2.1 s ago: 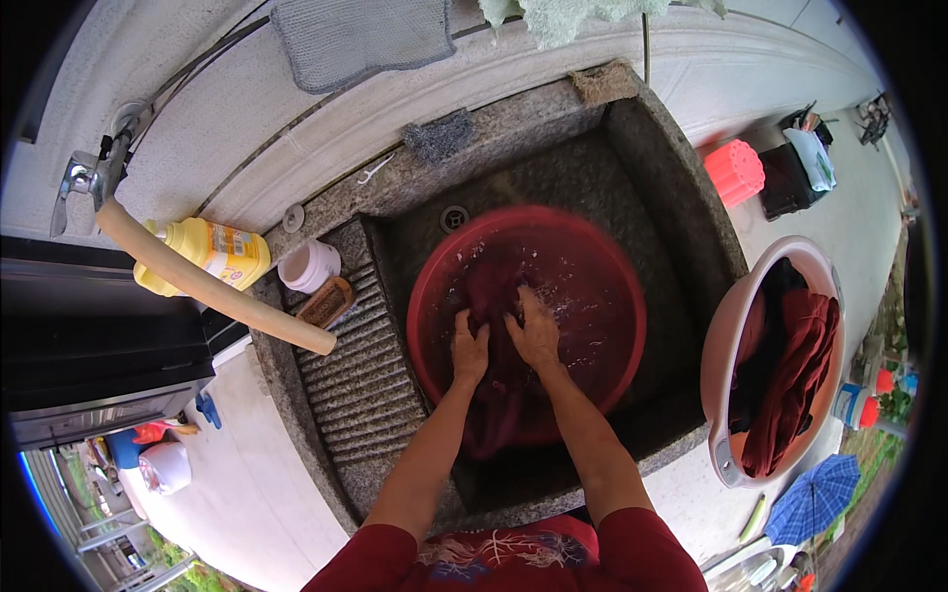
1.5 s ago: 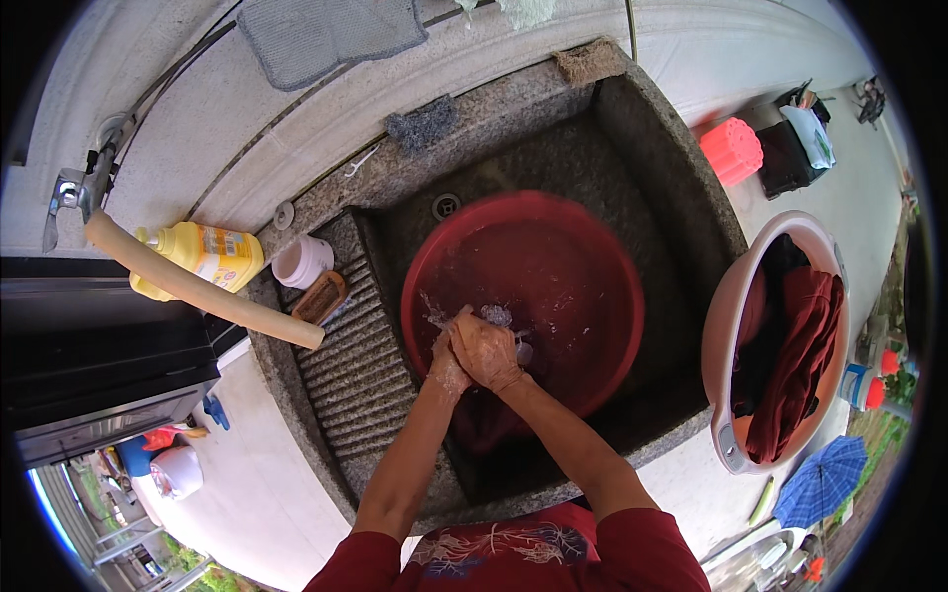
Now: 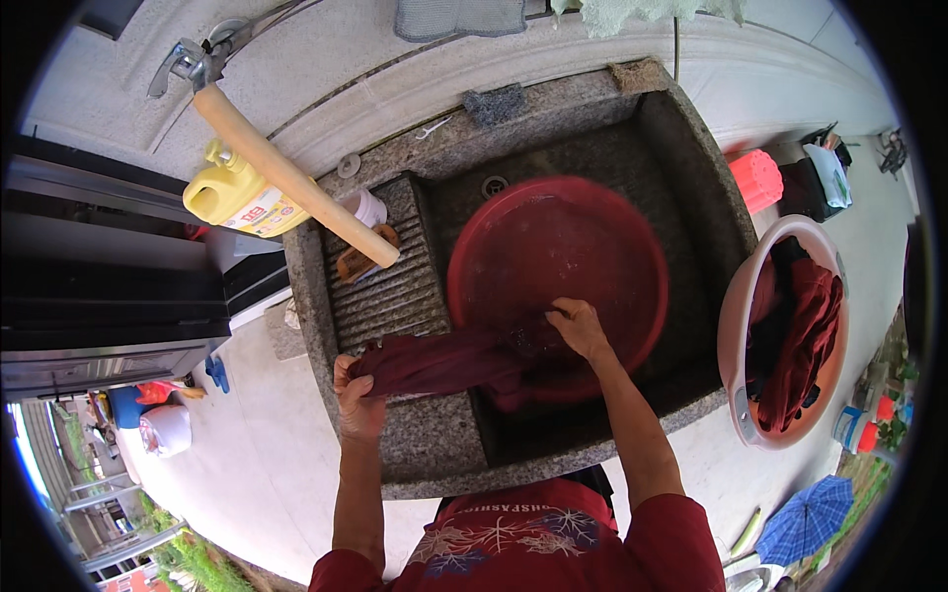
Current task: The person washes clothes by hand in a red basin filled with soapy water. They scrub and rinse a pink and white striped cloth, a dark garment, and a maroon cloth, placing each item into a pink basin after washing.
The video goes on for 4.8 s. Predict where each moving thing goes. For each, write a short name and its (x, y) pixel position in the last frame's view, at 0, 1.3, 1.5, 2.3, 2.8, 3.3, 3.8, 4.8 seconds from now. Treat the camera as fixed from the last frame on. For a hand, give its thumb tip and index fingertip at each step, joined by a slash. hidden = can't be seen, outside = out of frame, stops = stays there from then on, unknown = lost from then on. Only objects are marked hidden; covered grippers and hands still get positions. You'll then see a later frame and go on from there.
maroon garment: (452, 363) (524, 333) (523, 353) (520, 299) (536, 321) (562, 310) (549, 275) (539, 327)
left hand: (367, 378)/(355, 367) (497, 285)/(520, 273) (490, 292)/(513, 283) (492, 277)/(516, 277) (479, 274)/(501, 284) (522, 298)/(539, 298) (519, 316)/(487, 284) (506, 289)/(521, 282)
right hand: (550, 314)/(552, 315) (488, 282)/(501, 292) (497, 273)/(502, 290) (478, 300)/(489, 300) (565, 279)/(567, 273) (591, 234)/(607, 236) (603, 247)/(616, 235) (500, 273)/(514, 277)

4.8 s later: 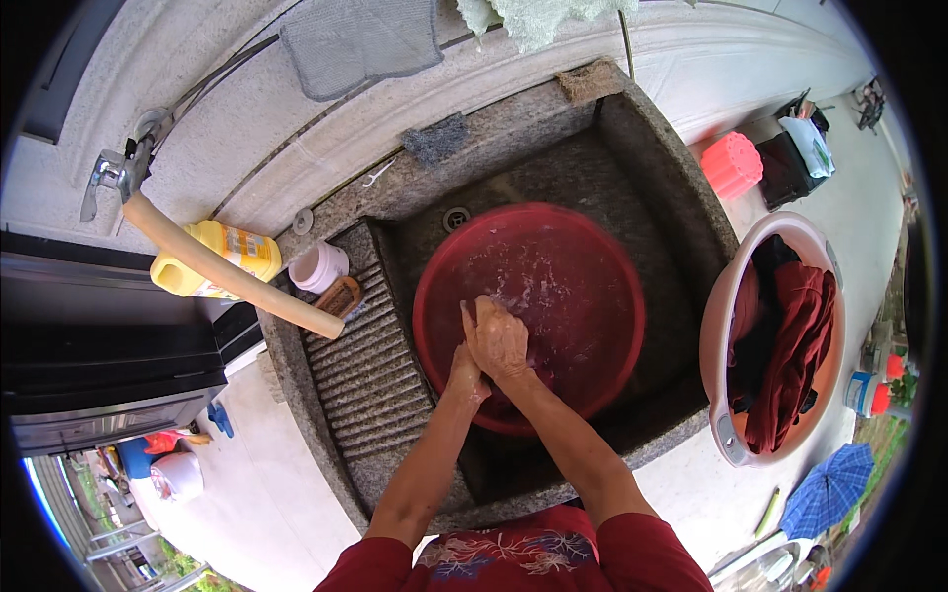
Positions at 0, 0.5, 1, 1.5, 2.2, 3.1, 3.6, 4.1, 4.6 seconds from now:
maroon garment: (511, 363) (508, 329) (494, 365) (518, 346) (517, 359) (528, 372) (521, 350) (511, 380) (525, 367)
left hand: (473, 328)/(489, 317) (425, 312)/(446, 306) (451, 323)/(473, 310) (474, 315)/(461, 305) (463, 328)/(481, 316) (488, 344)/(501, 342) (471, 328)/(463, 315) (472, 337)/(490, 324) (480, 328)/(494, 327)
right hand: (463, 315)/(478, 316) (561, 295)/(578, 276) (440, 323)/(458, 333) (559, 334)/(564, 323) (457, 361)/(471, 366) (550, 286)/(558, 300) (558, 305)/(565, 283) (460, 340)/(474, 348) (546, 296)/(556, 307)

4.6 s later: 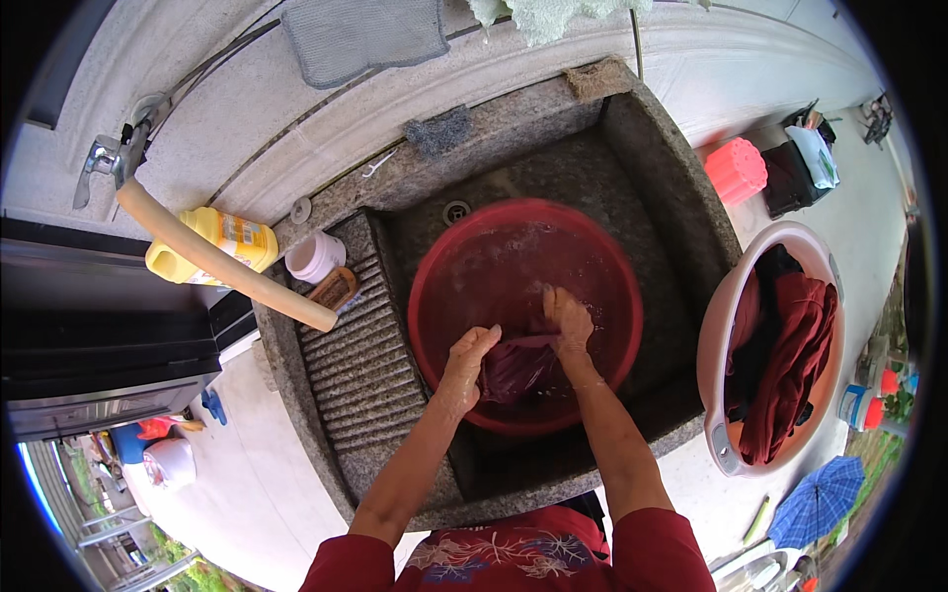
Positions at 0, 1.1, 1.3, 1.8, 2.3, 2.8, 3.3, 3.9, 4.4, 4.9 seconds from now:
maroon garment: (517, 366) (516, 371) (499, 388) (516, 345) (501, 353) (512, 361) (496, 348) (494, 368) (489, 381) (471, 357)
left hand: (473, 325)/(487, 325) (456, 340)/(476, 332) (477, 353)/(496, 348) (487, 356)/(471, 324) (431, 398)/(423, 388) (500, 321)/(491, 304) (447, 303)/(450, 297) (443, 326)/(462, 331) (480, 342)/(493, 347) (421, 317)/(462, 306)
right hand: (541, 295)/(551, 306) (454, 330)/(466, 349) (485, 312)/(497, 331) (545, 315)/(553, 299) (576, 299)/(577, 288) (533, 312)/(543, 289) (529, 313)/(524, 298) (440, 337)/(452, 343) (496, 303)/(503, 318) (445, 368)/(447, 343)

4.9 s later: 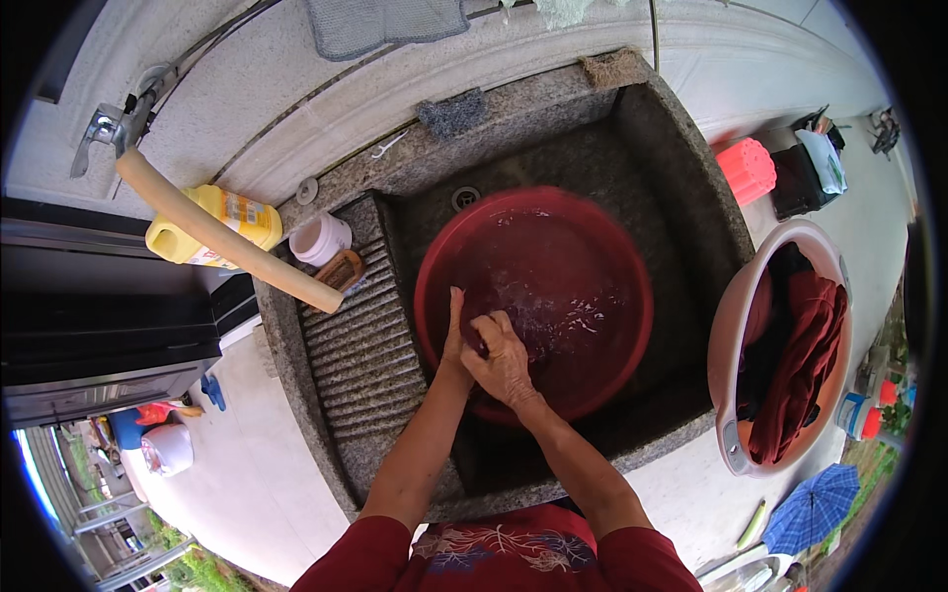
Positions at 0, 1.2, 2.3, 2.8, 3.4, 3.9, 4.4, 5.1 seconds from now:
maroon garment: (496, 340) (488, 348) (524, 331) (596, 296) (554, 316) (546, 355) (593, 290) (525, 317)
left hand: (449, 295)/(492, 288) (478, 333)/(494, 328) (491, 331)/(480, 293) (515, 332)/(499, 332) (491, 312)/(485, 299) (522, 363)/(521, 344) (608, 294)/(578, 225) (508, 338)/(497, 300)
right hand: (468, 349)/(473, 324) (471, 355)/(484, 369) (530, 287)/(542, 268) (665, 200)/(664, 193) (626, 288)/(630, 280) (588, 372)/(582, 367) (685, 302)/(754, 161) (558, 325)/(563, 287)

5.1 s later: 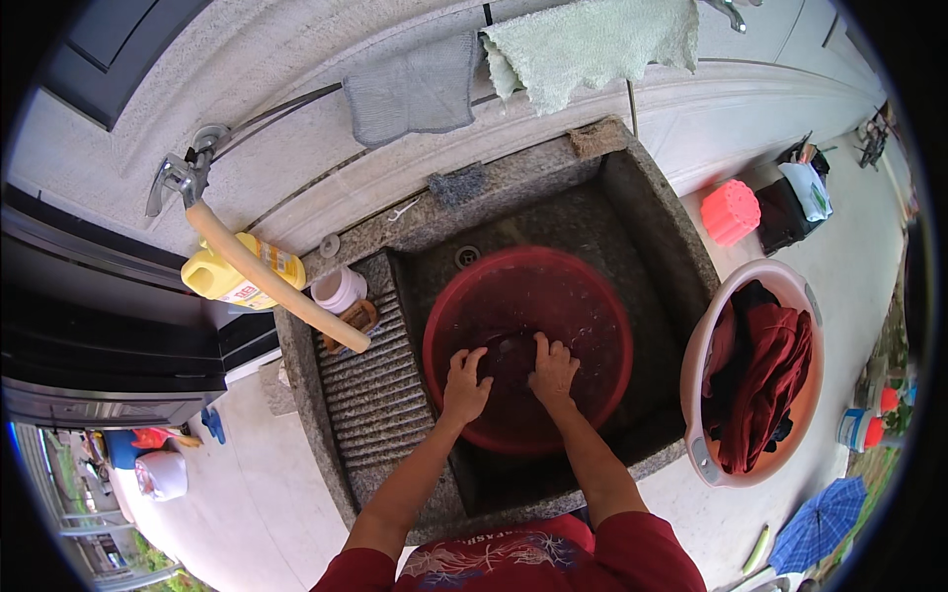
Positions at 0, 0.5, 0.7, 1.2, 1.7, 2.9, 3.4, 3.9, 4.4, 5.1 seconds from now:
maroon garment: (508, 363) (496, 388) (495, 389) (462, 369) (494, 380) (517, 391) (504, 384) (501, 436) (487, 454) (492, 369)
left hand: (493, 382)/(481, 349) (473, 349)/(501, 348) (455, 382)/(483, 349) (473, 352)/(496, 344) (485, 380)/(468, 376) (491, 365)/(504, 359) (475, 359)/(501, 361) (479, 361)/(493, 379) (489, 376)/(500, 405) (525, 401)/(528, 388)
right hand: (538, 367)/(540, 333) (501, 430)/(464, 403) (461, 467)/(440, 433) (449, 364)/(456, 345) (532, 383)/(523, 364) (587, 417)/(574, 390) (560, 400)/(527, 413) (505, 465)/(518, 446) (484, 515)/(468, 525) (563, 353)/(561, 365)

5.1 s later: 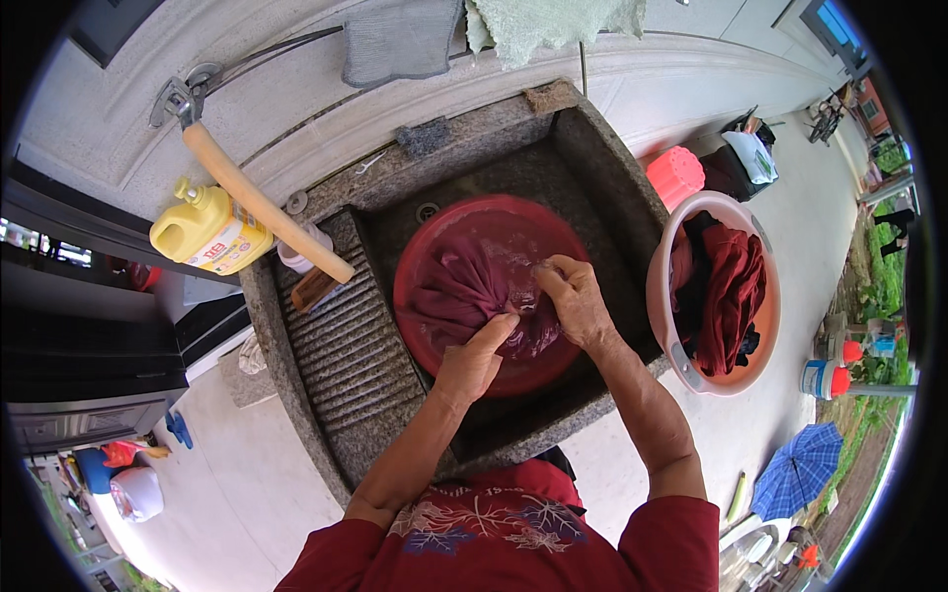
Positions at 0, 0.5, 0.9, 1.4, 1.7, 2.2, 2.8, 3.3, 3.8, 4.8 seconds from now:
maroon garment: (474, 293) (480, 300) (511, 346) (533, 347) (526, 333) (508, 311) (482, 370) (483, 411) (464, 383) (536, 326)
left hand: (510, 319)/(511, 307) (501, 313)/(504, 313) (511, 321)/(526, 329) (572, 324)/(562, 310) (545, 319)/(518, 297) (525, 348)/(499, 298) (434, 300)/(471, 323) (508, 367)/(517, 394) (405, 327)/(424, 340) (584, 390)/(575, 386)
right hand: (540, 273)/(539, 286) (529, 297)/(517, 306) (572, 271)/(510, 254) (506, 268)/(517, 277) (498, 271)/(505, 269) (492, 317)/(486, 279) (488, 424)/(469, 425) (476, 476)/(468, 470) (476, 418)/(485, 408) (500, 284)/(509, 282)

